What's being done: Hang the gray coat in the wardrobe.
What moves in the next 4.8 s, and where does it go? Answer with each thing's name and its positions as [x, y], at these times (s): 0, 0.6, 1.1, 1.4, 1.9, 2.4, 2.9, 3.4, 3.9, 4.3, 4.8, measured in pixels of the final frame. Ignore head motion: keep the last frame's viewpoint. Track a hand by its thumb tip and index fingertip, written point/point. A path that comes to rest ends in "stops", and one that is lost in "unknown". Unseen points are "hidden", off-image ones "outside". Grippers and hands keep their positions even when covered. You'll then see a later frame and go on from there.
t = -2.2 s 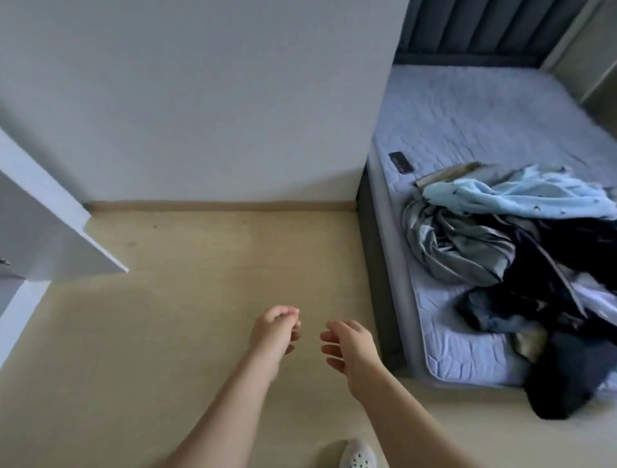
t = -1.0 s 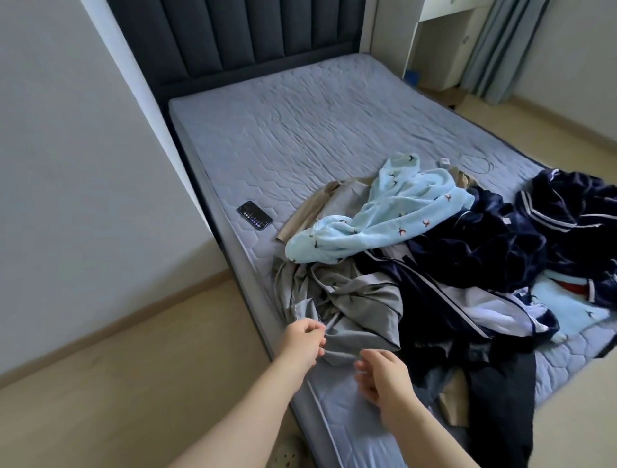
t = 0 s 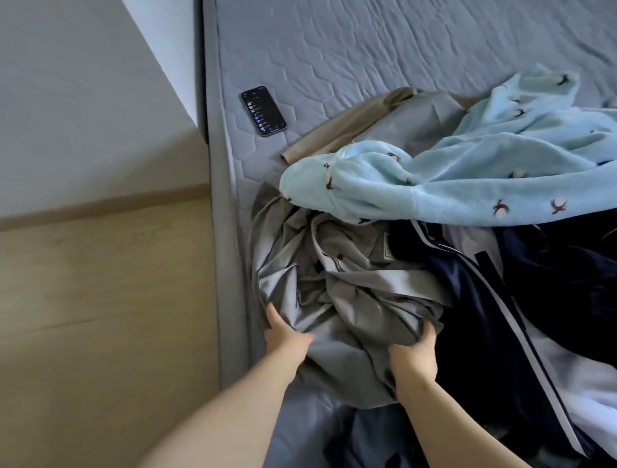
left hand: [311, 331]/[270, 303] [272, 291]/[288, 271] unknown
right hand: [395, 346]/[421, 318] [413, 317]/[399, 302] unknown

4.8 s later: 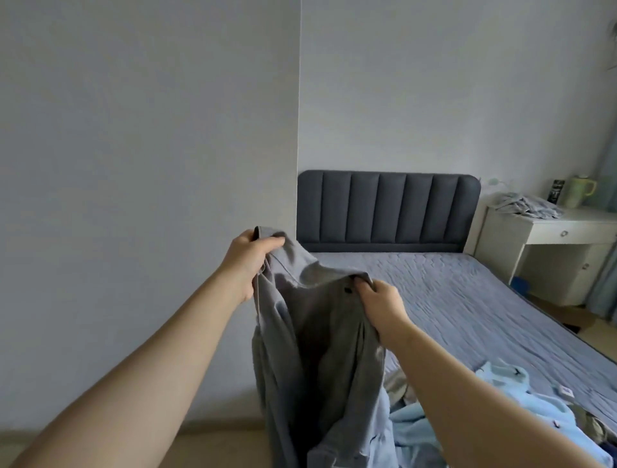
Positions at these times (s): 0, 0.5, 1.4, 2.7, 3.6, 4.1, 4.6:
gray coat: [323, 367] outside hidden hidden hidden hidden hidden
left hand: [282, 239]/[281, 235] [248, 359]/[243, 356] unknown
right hand: [355, 280]/[352, 298] [232, 330]/[242, 349] unknown

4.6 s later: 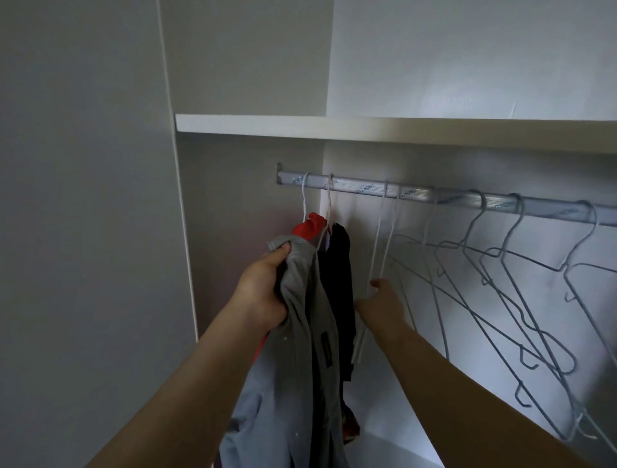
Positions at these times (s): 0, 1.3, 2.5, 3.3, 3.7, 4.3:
gray coat: [291, 367] outside outside outside outside outside
white clothes hanger: [369, 285] [324, 385] outside outside outside outside
left hand: [293, 245]/[317, 251] [235, 312]/[266, 314] outside [256, 418]/[255, 424] [297, 441]/[310, 441] outside
right hand: [353, 301]/[365, 280] [314, 374]/[315, 388] outside outside outside outside

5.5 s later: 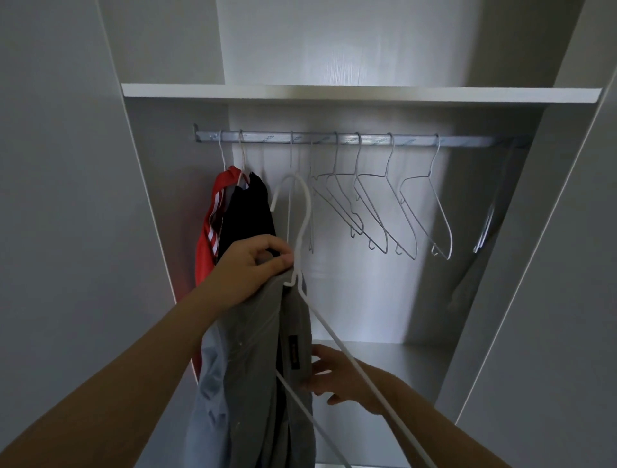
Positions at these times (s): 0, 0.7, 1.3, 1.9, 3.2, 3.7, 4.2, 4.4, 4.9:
gray coat: [258, 371] [253, 369] [258, 370] [263, 379] [303, 370] [306, 380] [306, 372] [302, 376] [310, 381]
white clothes hanger: [301, 343] [293, 315] [282, 311] [260, 326] [303, 314] [308, 318] [307, 313] [302, 320] [315, 324]
left hand: [290, 258]/[295, 257] [266, 231]/[271, 235] [248, 228]/[252, 242] [231, 254]/[211, 273] [243, 253]/[237, 274] [293, 289]/[294, 289] [290, 280]/[290, 278] [284, 274]/[281, 275] [301, 293]/[285, 292]
right hand: [297, 383]/[293, 355] [290, 381]/[297, 363] [324, 351]/[318, 353] [338, 346]/[359, 341] [324, 291]/[348, 297] [331, 295]/[339, 299] [341, 282]/[337, 282] [326, 293]/[341, 310] [311, 278]/[313, 291]

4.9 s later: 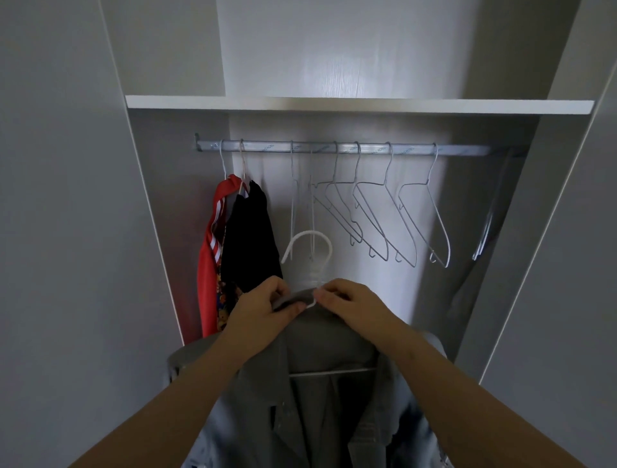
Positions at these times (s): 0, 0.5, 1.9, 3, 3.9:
gray coat: [313, 391] [316, 392] [357, 400] [389, 379] [308, 337]
white clothes hanger: [318, 333] [333, 325] [361, 346] [389, 326] [295, 290]
left hand: [303, 302]/[288, 301] [307, 309]/[294, 310] [310, 302]/[313, 300] [342, 305]/[352, 306] [261, 275]/[267, 271]
right hand: [313, 287]/[315, 300] [336, 279]/[331, 280] [408, 345]/[410, 357] [423, 339]/[414, 354] [323, 317]/[321, 327]

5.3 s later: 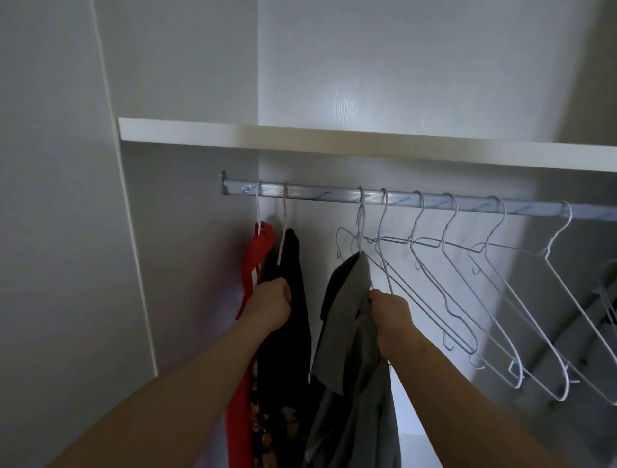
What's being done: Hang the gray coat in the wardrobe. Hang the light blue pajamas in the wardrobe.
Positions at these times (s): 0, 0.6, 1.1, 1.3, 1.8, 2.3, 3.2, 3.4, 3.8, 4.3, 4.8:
gray coat: [352, 371] [342, 334] [325, 340] [319, 353] [306, 438] outside hidden hidden hidden hidden hidden
white clothes hanger: [359, 280] [341, 250] [327, 254] [325, 257] [321, 269] hidden hidden hidden hidden hidden hidden
left hand: [272, 302]/[286, 299] [270, 285]/[284, 270] [283, 291]/[290, 265] [283, 294]/[285, 265] [282, 369]/[288, 355] outside unknown
right hand: [367, 294]/[362, 299] [347, 273]/[349, 282] [327, 272]/[321, 282] [316, 280]/[311, 286] [328, 373]/[320, 379] outside unknown

